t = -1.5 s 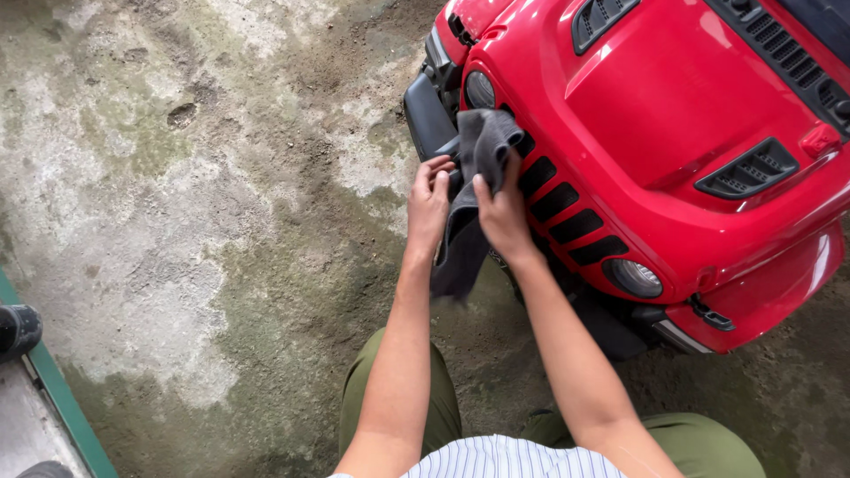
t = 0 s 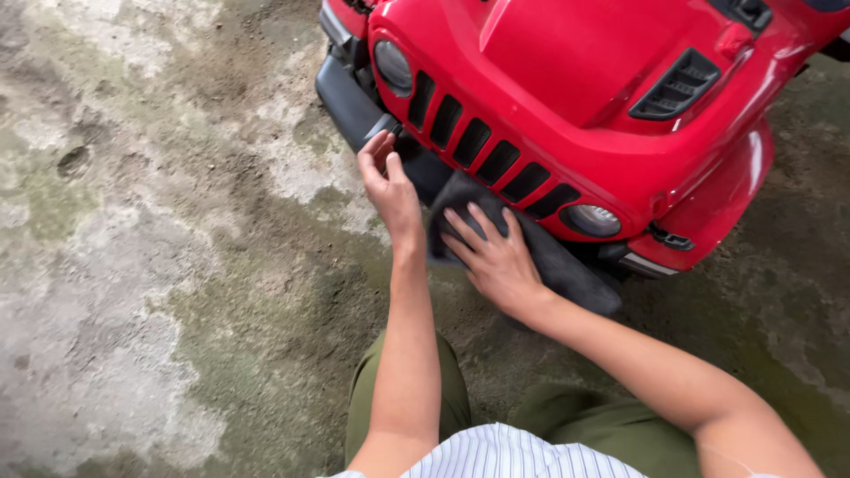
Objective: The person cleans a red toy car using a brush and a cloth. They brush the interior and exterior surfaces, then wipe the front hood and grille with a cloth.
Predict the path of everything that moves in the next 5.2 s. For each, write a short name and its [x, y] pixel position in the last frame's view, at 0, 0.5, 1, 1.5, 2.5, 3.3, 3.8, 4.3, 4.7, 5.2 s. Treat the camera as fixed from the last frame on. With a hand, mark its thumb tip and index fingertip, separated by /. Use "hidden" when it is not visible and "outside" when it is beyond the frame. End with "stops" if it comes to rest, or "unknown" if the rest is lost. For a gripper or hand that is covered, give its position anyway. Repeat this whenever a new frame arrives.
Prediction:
dark gray cloth: [518, 252] [500, 252] [452, 223] [458, 250] [599, 292] [668, 317] [524, 319] [440, 184] [440, 184] [450, 176]
left hand: [389, 153]/[385, 132] [348, 170]/[352, 152] [333, 176]/[336, 157] [360, 175]/[362, 158] [503, 206]/[500, 199] [489, 220]/[485, 212] [416, 202]/[405, 182] [427, 190]/[427, 174] [427, 147]/[422, 112] [428, 148]/[420, 140]
right hand: [471, 268]/[446, 233] [463, 256]/[431, 226] [410, 222]/[378, 195] [422, 239]/[395, 207] [592, 314]/[553, 290] [594, 282]/[565, 262] [493, 247]/[481, 225] [446, 153]/[460, 118] [459, 153]/[467, 121] [480, 145]/[488, 79]

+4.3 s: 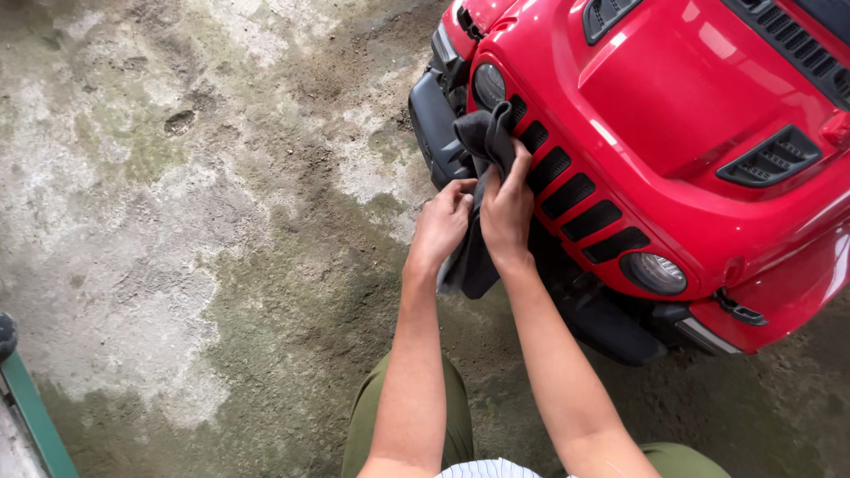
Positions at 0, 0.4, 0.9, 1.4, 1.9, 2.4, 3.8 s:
dark gray cloth: [478, 193] [479, 189] [490, 183] [437, 201] [499, 189] [507, 221] [507, 212]
left hand: [465, 196]/[468, 182] [474, 155]/[478, 123] [476, 153]/[470, 144] [410, 142]/[402, 133] [474, 181]/[467, 170] [468, 113]/[466, 104] [460, 132]/[456, 119]
right hand: [491, 163]/[511, 134] [503, 162]/[518, 133] [525, 152]/[546, 91] [482, 170]/[493, 165] [528, 117]/[537, 101] [480, 116]/[476, 105] [492, 147]/[490, 134]

